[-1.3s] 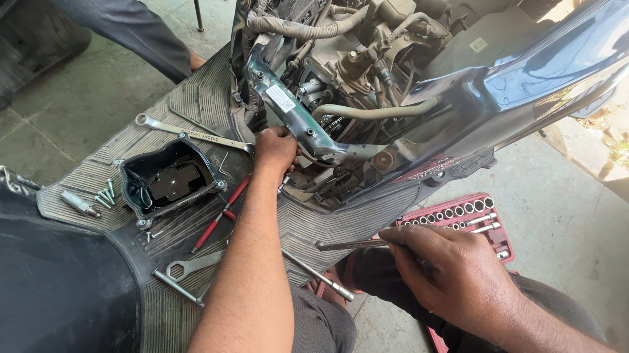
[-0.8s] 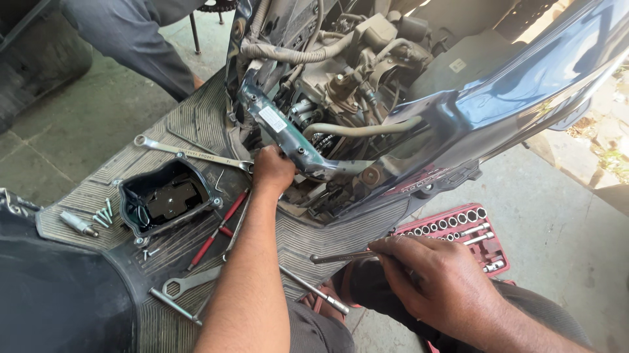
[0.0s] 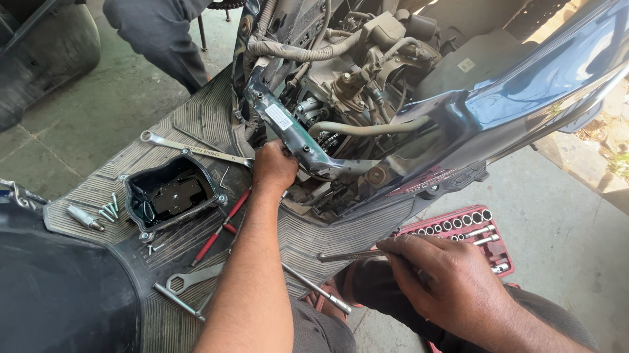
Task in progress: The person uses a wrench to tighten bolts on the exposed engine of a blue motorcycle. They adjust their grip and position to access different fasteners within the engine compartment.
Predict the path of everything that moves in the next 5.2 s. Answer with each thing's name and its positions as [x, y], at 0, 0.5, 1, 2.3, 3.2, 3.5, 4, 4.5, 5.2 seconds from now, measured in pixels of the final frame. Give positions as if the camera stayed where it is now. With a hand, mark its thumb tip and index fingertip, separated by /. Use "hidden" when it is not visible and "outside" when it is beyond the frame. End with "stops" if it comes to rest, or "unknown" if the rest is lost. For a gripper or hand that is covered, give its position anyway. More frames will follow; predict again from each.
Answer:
long steel ring wrench: [371, 254] [372, 254] [371, 252] [377, 252] [376, 251] [376, 250] [371, 246] [352, 239] [346, 239]
right hand: [396, 266]/[384, 247] [394, 265]/[385, 248] [396, 262]/[386, 247] [401, 267]/[387, 247] [399, 264]/[387, 244] [402, 261]/[389, 243] [397, 259]/[387, 241] [380, 249]/[377, 231] [377, 244]/[370, 225]

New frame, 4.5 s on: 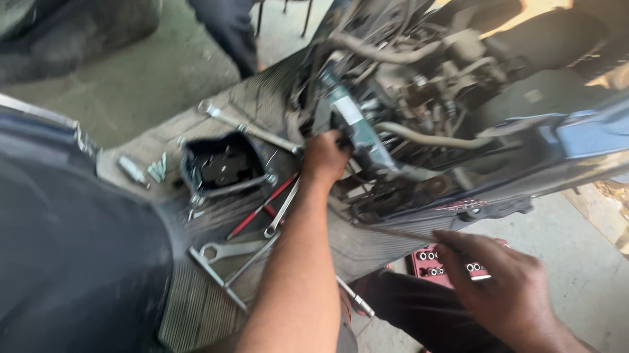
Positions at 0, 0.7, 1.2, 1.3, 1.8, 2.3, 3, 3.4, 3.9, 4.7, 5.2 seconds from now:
long steel ring wrench: [413, 235] [404, 235] [411, 227] [412, 227] [408, 215] [374, 179] [374, 171] [371, 173] stops
left hand: [349, 147]/[346, 140] [354, 143]/[352, 137] [354, 143]/[353, 137] [354, 143]/[353, 137] [349, 144]/[347, 139] [344, 145]/[341, 151] [350, 142]/[344, 154] [351, 144]/[349, 144] stops
right hand: [441, 251]/[443, 233] [437, 246]/[434, 226] [440, 239]/[438, 219] [441, 240]/[439, 220] [430, 227]/[430, 212] [379, 193]/[385, 193] [377, 185]/[384, 187] [377, 189]/[384, 190] [379, 193]/[386, 194] [376, 187]/[386, 193] [374, 194]/[385, 197]

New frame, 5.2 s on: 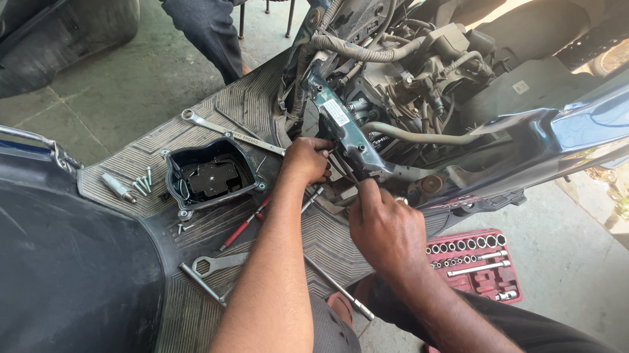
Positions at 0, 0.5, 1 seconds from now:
right hand: [358, 199]/[369, 202] [365, 223]/[370, 205] [361, 229]/[362, 203]

